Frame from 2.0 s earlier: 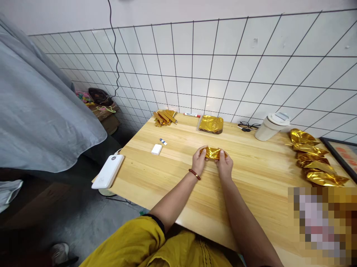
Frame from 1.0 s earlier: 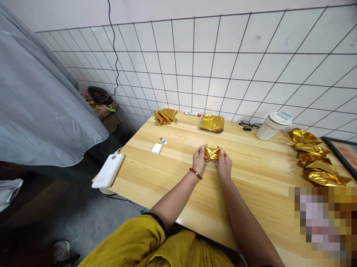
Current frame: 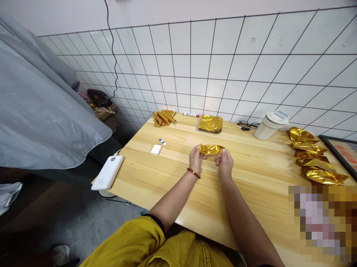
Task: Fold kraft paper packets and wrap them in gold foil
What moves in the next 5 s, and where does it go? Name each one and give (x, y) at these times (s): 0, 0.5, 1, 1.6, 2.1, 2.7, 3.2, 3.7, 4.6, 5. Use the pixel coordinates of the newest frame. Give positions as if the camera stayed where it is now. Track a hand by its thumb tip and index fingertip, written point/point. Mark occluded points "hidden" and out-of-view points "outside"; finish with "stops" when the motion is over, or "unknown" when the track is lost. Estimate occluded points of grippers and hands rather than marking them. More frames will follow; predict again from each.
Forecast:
folded gold foil ingot: (211, 150) (234, 147) (262, 147) (303, 148) stops
kraft-backed gold foil sheet: hidden hidden hidden hidden hidden (209, 122) (209, 122) (221, 153) (205, 159) (207, 160)
left hand: (199, 145)/(202, 145) (200, 144)/(203, 144) (204, 144)/(207, 144) (206, 144)/(208, 145) (202, 144)/(205, 144) (201, 144)/(205, 144) (203, 144)/(206, 145) (197, 145)/(209, 145) (199, 155)/(197, 149) (201, 156)/(198, 150)
right hand: (224, 149)/(218, 153) (251, 146)/(246, 145) unknown

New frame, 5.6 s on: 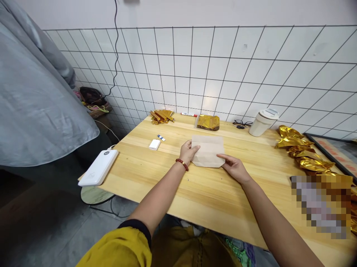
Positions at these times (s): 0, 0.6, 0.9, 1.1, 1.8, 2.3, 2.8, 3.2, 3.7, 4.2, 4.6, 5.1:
kraft-backed gold foil sheet: (208, 151) (207, 152) (207, 152) (207, 151) (208, 153) (208, 153) (210, 152) (212, 155) (217, 154) (212, 156) (213, 155) (218, 149)
smartphone: (318, 206) (318, 206) (318, 206) (318, 206) (312, 201) (270, 167) (272, 165) stops
left hand: (202, 146)/(198, 141) (202, 147)/(199, 142) (202, 146)/(199, 142) (202, 146)/(198, 142) (203, 147)/(200, 143) (205, 147)/(201, 142) (205, 146)/(201, 142) (207, 149)/(204, 145) (214, 158)/(211, 154) (203, 143)/(199, 144) (202, 142)/(198, 142) (216, 166)/(209, 138)
right hand: (219, 164)/(217, 156) (221, 164)/(218, 149) (225, 162)/(226, 146) (254, 164)/(261, 151) (290, 185)/(320, 184) (258, 160)/(280, 151) (224, 148)/(232, 141) (223, 153)/(220, 152) (230, 148)/(226, 149) (222, 151)/(220, 155) (227, 149)/(224, 152) (234, 146)/(231, 150)

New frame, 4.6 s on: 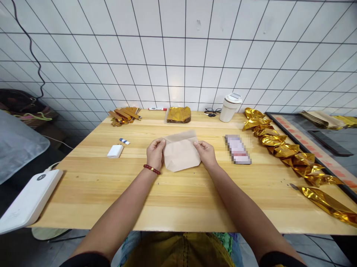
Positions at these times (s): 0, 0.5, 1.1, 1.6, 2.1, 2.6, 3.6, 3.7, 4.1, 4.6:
kraft-backed gold foil sheet: (181, 151) (186, 143) (184, 144) (183, 142) (183, 144) (184, 144) (189, 154) stops
smartphone: (238, 149) (238, 149) (238, 149) (238, 149) (235, 149) (236, 142) (218, 136) (219, 137) (221, 136) (222, 135)
left hand: (167, 140)/(164, 140) (186, 163)/(175, 133) (173, 149)/(177, 145) (174, 146)/(173, 144) (175, 145)/(174, 143) (176, 146)/(176, 144) (185, 158)/(184, 156) (186, 160)/(184, 157) stops
right hand: (194, 142)/(193, 146) (201, 138)/(200, 142) (204, 137)/(204, 134) (195, 145)/(197, 138) (226, 148)/(251, 138) (230, 148)/(253, 134) (214, 147)/(238, 127) (214, 146)/(239, 127) (216, 146)/(244, 128) (216, 146)/(245, 128)

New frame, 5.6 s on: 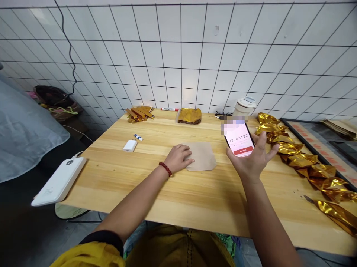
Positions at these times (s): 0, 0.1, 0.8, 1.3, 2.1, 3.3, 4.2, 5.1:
smartphone: (239, 138) (243, 139) (254, 154) (260, 157) stops
left hand: (195, 161)/(193, 156) (194, 161)/(193, 156) (194, 160)/(193, 155) (194, 160)/(193, 155) (191, 158)/(192, 150) (185, 155)/(190, 152) (186, 152)/(188, 147) (186, 156)/(188, 141)
right hand: (231, 148)/(264, 132) (236, 147)/(268, 132) (248, 155)/(276, 146) (246, 148)/(266, 137) (208, 151)/(208, 143) (206, 156)/(205, 154) (207, 153)/(206, 156) (206, 155)/(209, 143)

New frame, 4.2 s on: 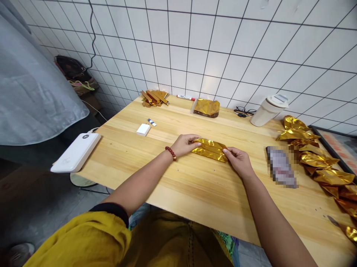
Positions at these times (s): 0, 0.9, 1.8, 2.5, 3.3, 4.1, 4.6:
left hand: (201, 145)/(202, 140) (199, 149)/(204, 134) (203, 150)/(198, 139) (202, 153)/(200, 137) (200, 152)/(205, 129) (204, 150)/(206, 137) (206, 148)/(203, 145)
right hand: (224, 150)/(221, 152) (221, 152)/(226, 140) (217, 153)/(226, 142) (215, 154)/(223, 141) (216, 154)/(221, 146) (216, 155)/(222, 143) (223, 152)/(224, 150)

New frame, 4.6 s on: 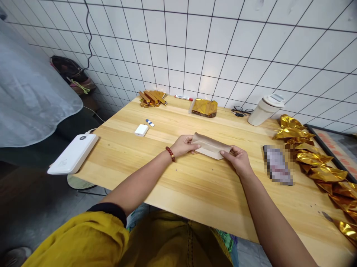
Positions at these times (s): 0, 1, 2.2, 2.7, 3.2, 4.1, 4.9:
kraft-backed gold foil sheet: (210, 147) (218, 137) (201, 139) (206, 144) (207, 140) (208, 125) (207, 128)
left hand: (203, 148)/(201, 145) (192, 126)/(198, 140) (195, 133)/(197, 133) (200, 138)/(202, 138) (196, 134)/(200, 134) (199, 124)/(204, 123) (201, 124)/(201, 122)
right hand: (221, 152)/(222, 150) (229, 145)/(228, 143) (207, 161)/(210, 147) (212, 154)/(211, 151) (215, 150)/(218, 155) (217, 129)/(219, 128) (215, 126)/(215, 124)

